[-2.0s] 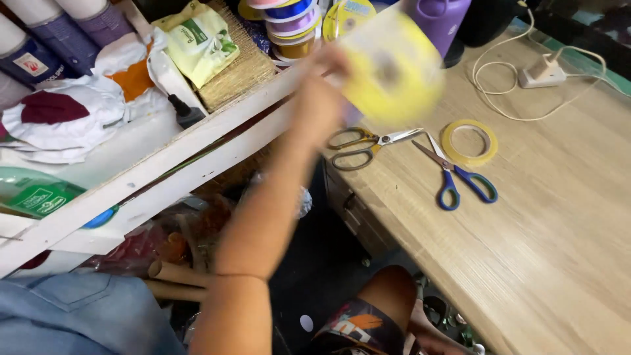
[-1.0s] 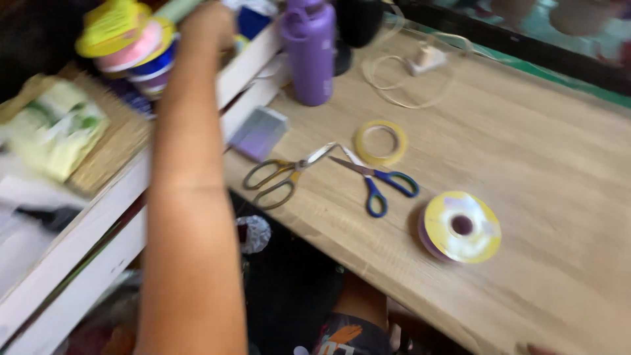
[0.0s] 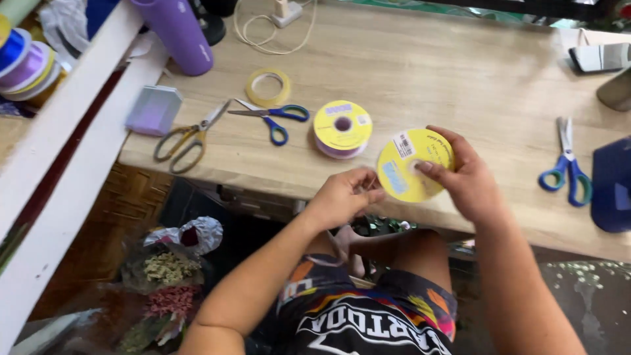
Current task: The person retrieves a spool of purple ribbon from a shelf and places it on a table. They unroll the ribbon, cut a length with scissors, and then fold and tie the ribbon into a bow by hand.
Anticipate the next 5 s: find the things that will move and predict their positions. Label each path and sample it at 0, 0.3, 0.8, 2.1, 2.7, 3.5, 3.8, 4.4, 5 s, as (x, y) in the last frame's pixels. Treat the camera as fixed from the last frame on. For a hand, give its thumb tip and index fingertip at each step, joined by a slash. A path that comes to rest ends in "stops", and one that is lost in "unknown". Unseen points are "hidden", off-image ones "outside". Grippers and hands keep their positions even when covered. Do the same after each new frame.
purple ribbon spool with yellow label: (342, 128) (342, 128) (342, 128) (342, 128) (357, 125) (374, 159) (396, 175) (386, 168) (382, 165)
thin pink ribbon spool with yellow label: (415, 165) (494, 176) (520, 132) (527, 114) stops
left hand: (386, 190)/(381, 180) (383, 151)/(384, 156) (368, 112)/(367, 116) (296, 241)/(294, 232) (358, 160)/(345, 112) (359, 176)/(356, 147) (393, 201)/(376, 144) (381, 185)/(379, 158) (376, 177)/(374, 157)
right hand: (420, 166)/(431, 129) (489, 154)/(505, 130) (483, 166)/(492, 156) (406, 169)/(400, 149) (386, 129)/(382, 122) (399, 171)/(406, 145) (425, 175)/(402, 151) (404, 180)/(416, 164) (399, 177)/(408, 172)

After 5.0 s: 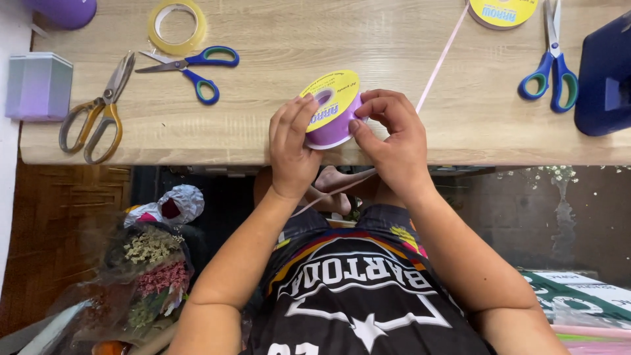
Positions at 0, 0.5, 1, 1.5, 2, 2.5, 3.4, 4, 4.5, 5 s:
purple ribbon spool with yellow label: (331, 108) (330, 108) (332, 107) (330, 107) (328, 103) (329, 78) (325, 81) (423, 22) (429, 31) (429, 31)
large blue and green scissors: (552, 57) (552, 57) (552, 57) (552, 57) (552, 57) (552, 57) (552, 57) (552, 57) (556, 67) (534, 124)
length of purple satin ribbon: hidden hidden hidden hidden (338, 122) (331, 132) (283, 110) (242, 147) (382, 237) (365, 184)
left hand: (329, 123)/(318, 101) (326, 122)/(316, 102) (326, 122)/(316, 102) (325, 122)/(316, 101) (322, 119)/(313, 97) (321, 114)/(320, 66) (271, 126)/(285, 118) (116, 192)/(101, 163) (279, 274)/(324, 260) (310, 142)/(305, 154)
right hand: (351, 122)/(360, 113) (353, 125)/(363, 117) (352, 127)/(362, 120) (359, 115)/(361, 105) (368, 122)/(371, 122) (347, 158)/(345, 155) (333, 92)/(329, 73) (452, 27)/(446, 21) (531, 90)/(569, 101) (508, 159)/(500, 158)

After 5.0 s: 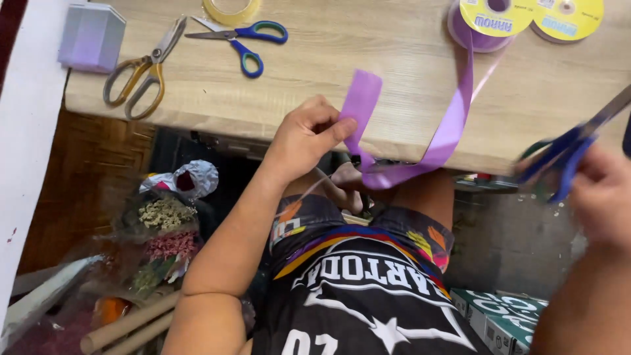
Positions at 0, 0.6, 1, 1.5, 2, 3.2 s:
large blue and green scissors: (582, 138) (415, 213) (401, 202) (399, 200) (400, 201) (434, 190)
length of purple satin ribbon: (399, 174) (368, 137) (372, 160) (369, 160) (366, 164) (361, 175)
left hand: (351, 124)/(343, 135) (366, 143)/(366, 147) (371, 164)/(371, 170) (371, 166)/(371, 172) (370, 167)/(371, 172) (370, 172)/(364, 183)
right hand: (546, 171)/(537, 170) (426, 251)/(416, 232) (411, 243)/(406, 222) (410, 239)/(408, 225) (409, 240)/(413, 229) (441, 225)/(441, 205)

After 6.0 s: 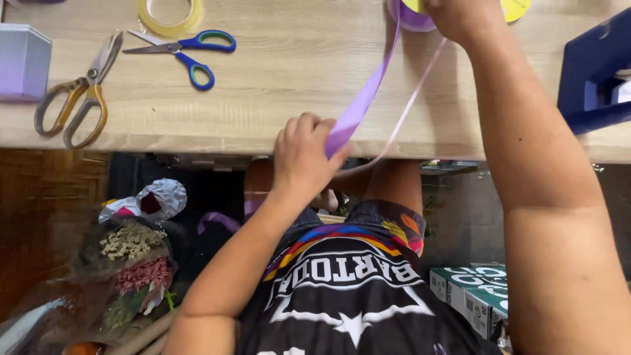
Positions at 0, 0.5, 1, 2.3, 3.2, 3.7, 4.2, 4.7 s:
length of purple satin ribbon: (345, 128) (253, 167) (299, 165) (331, 172) (339, 172) (335, 167) (340, 177) (368, 215)
left hand: (348, 153)/(329, 128) (185, 270)/(183, 265) (283, 214)/(269, 176) (307, 188)/(304, 186) (326, 198)/(313, 177) (312, 199)/(300, 166) (328, 191)/(320, 146) (286, 228)/(277, 228)

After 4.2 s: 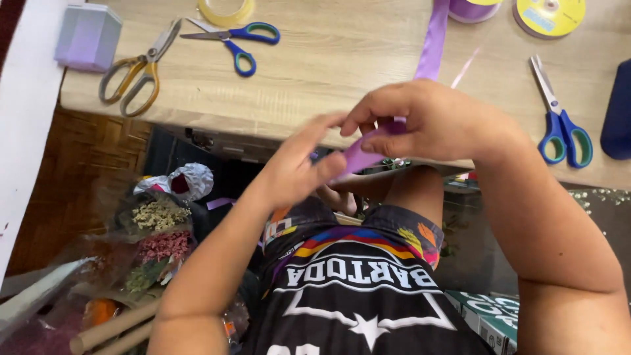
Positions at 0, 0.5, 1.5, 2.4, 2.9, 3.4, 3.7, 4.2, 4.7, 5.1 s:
length of purple satin ribbon: (360, 155) (384, 201) (398, 213) (403, 209) (413, 213) (407, 214) (400, 203) (389, 164) (387, 158) (384, 158)
left hand: (347, 164)/(344, 124) (302, 201)/(294, 201) (399, 215)/(395, 209) (307, 178)/(296, 180) (332, 189)/(324, 186) (360, 191)/(355, 186) (393, 197)/(388, 194) (367, 172)/(378, 114) (367, 160)/(363, 119) (354, 149)/(363, 114)
right hand: (362, 149)/(350, 131) (502, 214)/(488, 185) (407, 235)/(403, 214) (530, 242)/(533, 241) (518, 249)/(513, 248) (467, 247)/(465, 242) (408, 224)/(408, 221) (404, 179)/(402, 174) (395, 177)/(394, 184) (388, 180)/(387, 188)

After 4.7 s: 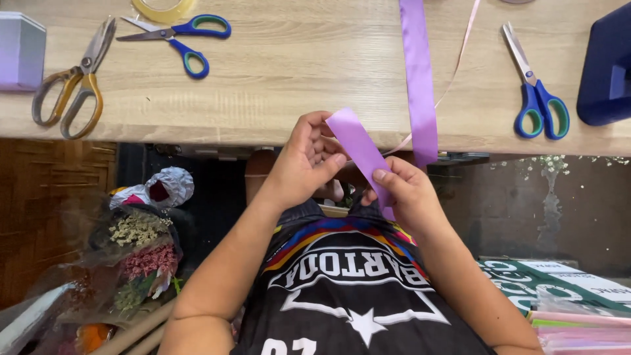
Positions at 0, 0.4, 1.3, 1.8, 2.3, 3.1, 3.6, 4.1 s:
length of purple satin ribbon: (363, 153) (359, 155) (389, 140) (385, 134) (376, 136) (397, 122) (390, 127) (386, 134)
left hand: (342, 158)/(333, 114) (326, 147)/(331, 110) (370, 159)/(357, 150) (363, 153)/(364, 144) (368, 146)/(360, 146) (395, 143)/(383, 143) (387, 146)/(377, 144) (386, 154)/(377, 151)
right hand: (373, 171)/(374, 179) (365, 177)/(365, 186) (396, 159)/(394, 155) (398, 152)/(399, 151) (382, 149)/(380, 144) (406, 135)/(417, 127) (397, 143)/(408, 136) (394, 149)/(406, 141)

